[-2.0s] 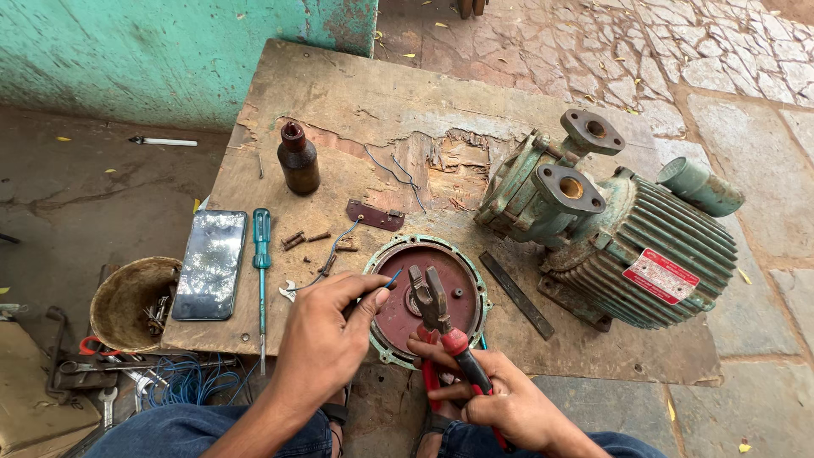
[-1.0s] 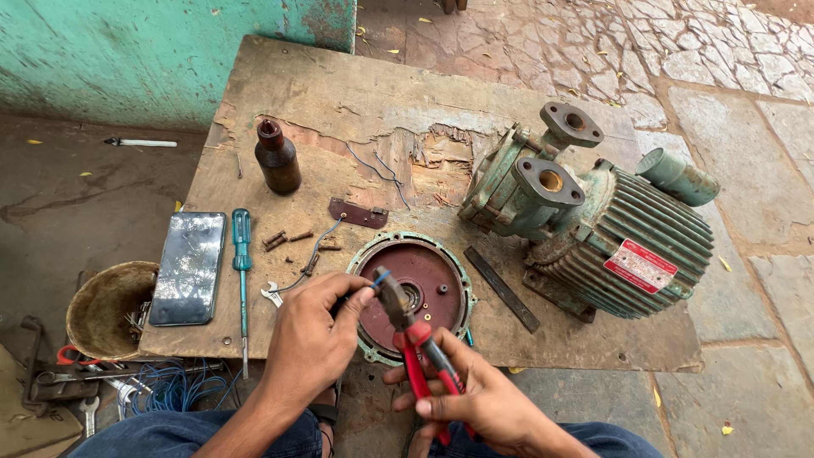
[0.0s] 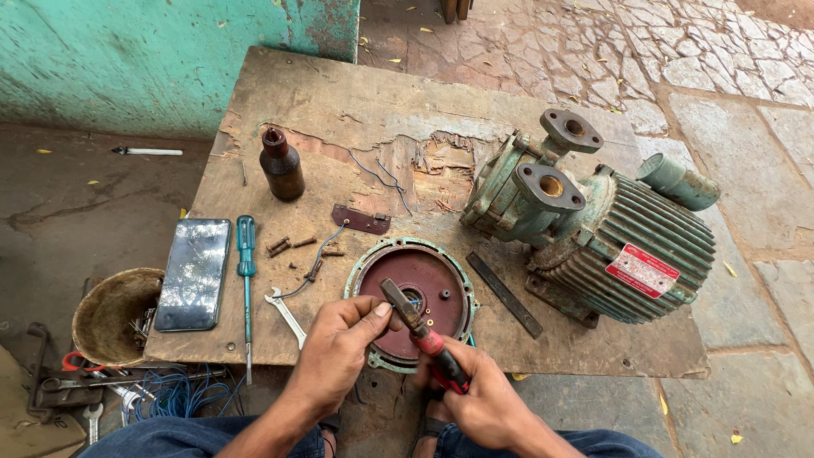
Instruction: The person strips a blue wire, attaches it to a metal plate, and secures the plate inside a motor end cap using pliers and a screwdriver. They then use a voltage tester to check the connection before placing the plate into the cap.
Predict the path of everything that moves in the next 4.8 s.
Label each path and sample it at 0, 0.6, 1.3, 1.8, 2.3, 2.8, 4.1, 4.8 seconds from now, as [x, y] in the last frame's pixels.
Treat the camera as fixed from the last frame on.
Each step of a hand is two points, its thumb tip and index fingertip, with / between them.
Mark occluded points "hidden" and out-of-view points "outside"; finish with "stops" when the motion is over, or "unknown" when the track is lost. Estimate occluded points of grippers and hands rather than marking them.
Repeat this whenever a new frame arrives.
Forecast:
red-handled pliers: [429, 341] [428, 338] [596, 274] [510, 286] stops
short blue wire: [387, 309] [385, 314] [324, 320] [337, 262] [372, 353] [371, 356] [259, 250] [383, 295]
left hand: [387, 305]/[403, 326] [418, 319]/[386, 349] [368, 297]/[317, 349] [340, 271]/[363, 275] [343, 264]/[364, 266] [336, 269]/[356, 268] [245, 215]/[268, 219] [380, 299]/[388, 296]
right hand: [439, 385]/[422, 376] [453, 429]/[411, 371] [539, 318]/[556, 264] [517, 323]/[520, 301] [414, 362]/[386, 389] [390, 390]/[398, 425] [371, 403]/[362, 422] [478, 321]/[486, 312]

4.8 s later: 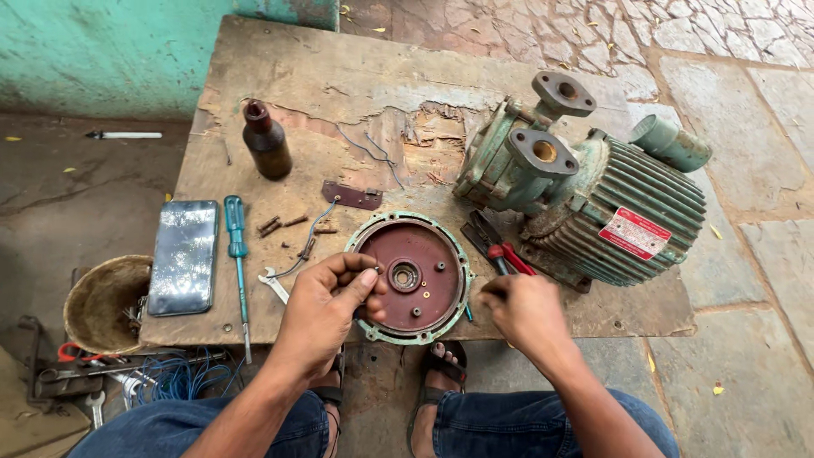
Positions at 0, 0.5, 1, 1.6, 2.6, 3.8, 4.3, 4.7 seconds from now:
short blue wire: [375, 271] [385, 278] [395, 285] [406, 294] [417, 306] [384, 301] [395, 321] [417, 331]
small teal and black pen-like tool: [468, 312] [461, 305] [454, 298] [433, 317] [437, 311] [431, 333] [447, 303] [439, 295]
left hand: [373, 275]/[380, 271] [420, 316]/[420, 314] [397, 293]/[400, 288] [408, 306]/[412, 293] [418, 316]/[422, 301] [396, 298]/[395, 295] [411, 319]/[412, 315] [424, 333]/[424, 325]
right hand: [472, 293]/[479, 284] [486, 309]/[492, 300] [457, 329]/[447, 277] [444, 345]/[426, 300] [438, 321]/[429, 290] [416, 355]/[418, 313] [445, 312]/[441, 295] [440, 287]/[446, 264]

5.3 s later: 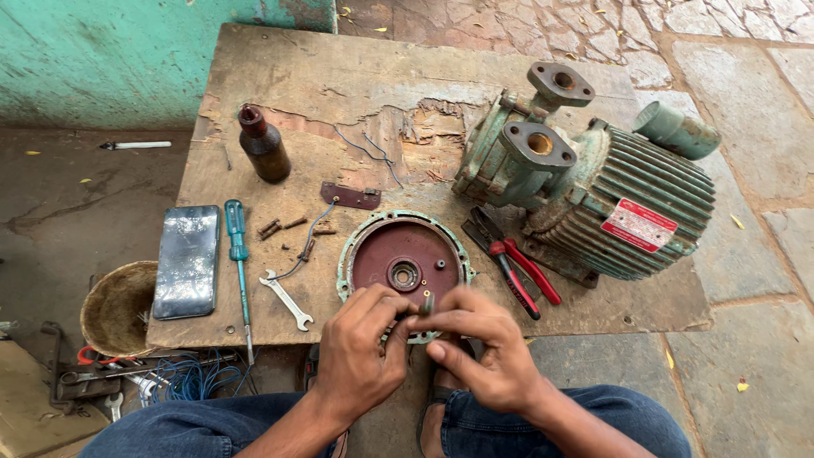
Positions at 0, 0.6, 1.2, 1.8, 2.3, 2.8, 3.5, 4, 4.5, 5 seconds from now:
short blue wire: [394, 326] [398, 310] [414, 319] [410, 297] [404, 301] [380, 313] [347, 295] [413, 309] [424, 320] [360, 287]
small teal and black pen-like tool: [427, 305] [420, 362] [435, 315] [428, 317] [426, 324] [427, 327] [489, 288] [479, 268] stops
left hand: [411, 317]/[413, 308] [407, 310]/[404, 304] [424, 317]/[419, 317] [407, 307]/[411, 289] [402, 312]/[409, 298] [408, 313]/[410, 306] [380, 287]/[383, 274] [409, 316]/[414, 303] [422, 326]/[422, 315] [372, 292]/[370, 279]
right hand: [434, 349]/[420, 322] [429, 366]/[412, 372] [443, 324]/[428, 296] [427, 336]/[427, 316] [429, 335]/[426, 319] [428, 342]/[422, 327] [473, 295]/[480, 282] [430, 318]/[426, 304] [435, 322]/[438, 320] [417, 291]/[419, 271]

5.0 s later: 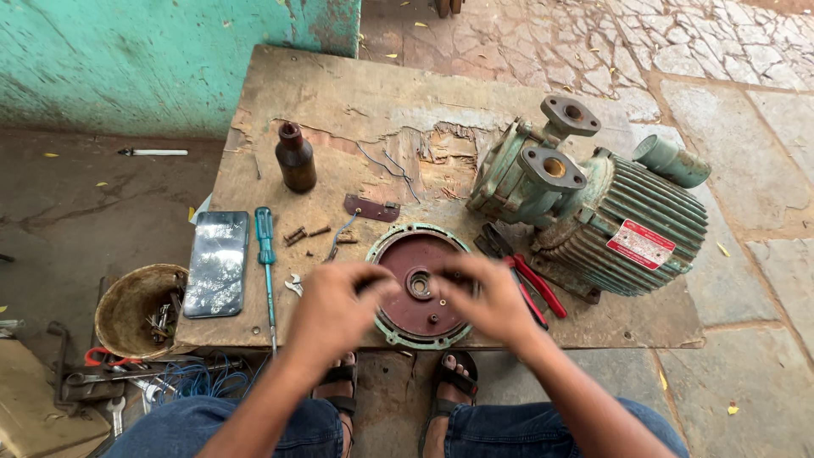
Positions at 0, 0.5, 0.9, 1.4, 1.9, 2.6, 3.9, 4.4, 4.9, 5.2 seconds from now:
short blue wire: [382, 282] [327, 241] [326, 241] [377, 297] [399, 302] [389, 312] hidden hidden hidden hidden
maroon plate with wire lead: [371, 209] [372, 209] [369, 200] [413, 254] [419, 260] [420, 273] [415, 281] [361, 251] [357, 264] [369, 252]
left hand: [394, 287]/[391, 276] [335, 244]/[331, 238] [332, 244]/[331, 240] [405, 289]/[404, 282] [415, 297]/[411, 293] [417, 304]/[419, 293] [414, 313]/[421, 304] [365, 274]/[367, 280] [361, 283]/[361, 290] [371, 276]/[375, 280]
right hand: [434, 289]/[434, 272] [391, 220]/[387, 201] [386, 213]/[387, 196] [428, 286]/[427, 257] [431, 297]/[429, 268] [432, 304]/[431, 279] [426, 309]/[426, 279] [430, 301]/[438, 293] [430, 294]/[437, 286] [441, 294]/[445, 283]

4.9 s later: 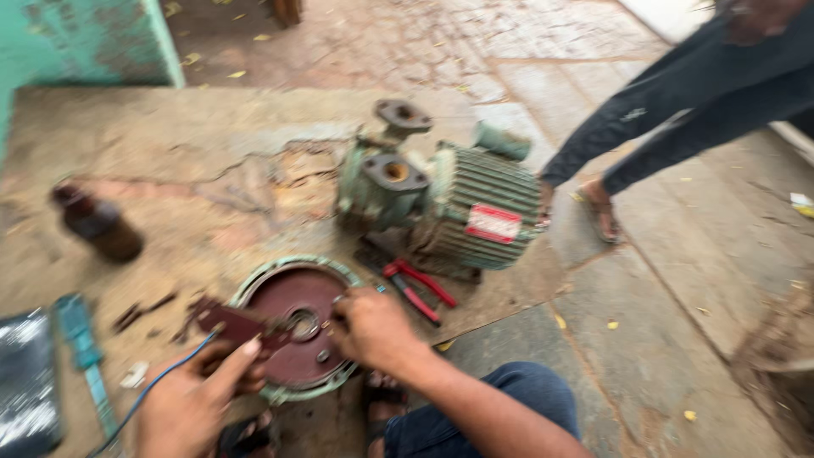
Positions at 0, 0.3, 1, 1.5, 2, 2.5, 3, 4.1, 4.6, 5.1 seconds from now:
maroon plate with wire lead: [238, 327] [243, 315] [288, 327] [288, 329] [257, 316] [268, 319] [265, 318] [286, 331] stops
tiny brass washer: [331, 335] [331, 335] hidden hidden hidden hidden hidden hidden [311, 352] [306, 353]
left hand: [250, 346]/[254, 351] [253, 339]/[261, 340] [306, 353]/[313, 352] [309, 354]/[315, 356] [270, 341]/[279, 342] [279, 344]/[287, 346] [276, 342]/[285, 344] [305, 359]/[312, 362] [302, 353]/[314, 363] [299, 353]/[309, 363]
right hand: [333, 330]/[341, 318] [346, 326]/[349, 312] [318, 354]/[318, 341] [318, 351]/[316, 339] [349, 315]/[343, 305] [339, 324]/[343, 314] [342, 322]/[344, 310] [316, 362]/[308, 346] [314, 364]/[315, 346] [321, 355]/[311, 342]

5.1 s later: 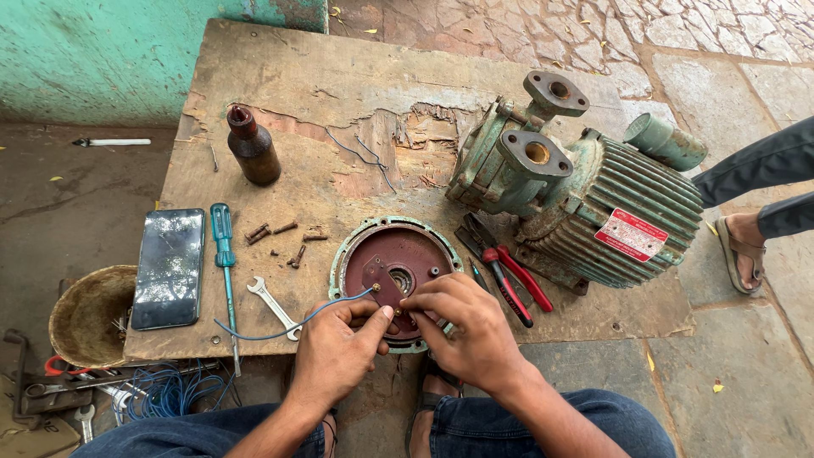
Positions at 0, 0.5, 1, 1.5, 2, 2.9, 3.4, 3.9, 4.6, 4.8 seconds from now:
maroon plate with wire lead: [384, 285] [385, 286] [385, 286] [386, 287] [385, 285] [381, 285] [378, 293] [367, 309] [370, 309] [396, 313]
left hand: [388, 311]/[393, 322] [389, 311]/[395, 323] [389, 311]/[395, 321] [390, 312]/[397, 320] [387, 310]/[395, 321] [385, 310]/[393, 318] [382, 318]/[378, 316] [358, 326]/[355, 309] [349, 319]/[352, 301] [379, 340]/[377, 310]
right hand: [413, 318]/[408, 303] [407, 326]/[399, 310] [405, 329]/[403, 311] [406, 329]/[408, 311] [412, 331]/[410, 313] [405, 334]/[405, 309] [408, 326]/[408, 302] [394, 312]/[387, 319] [398, 311]/[391, 319] [407, 309]/[401, 327]

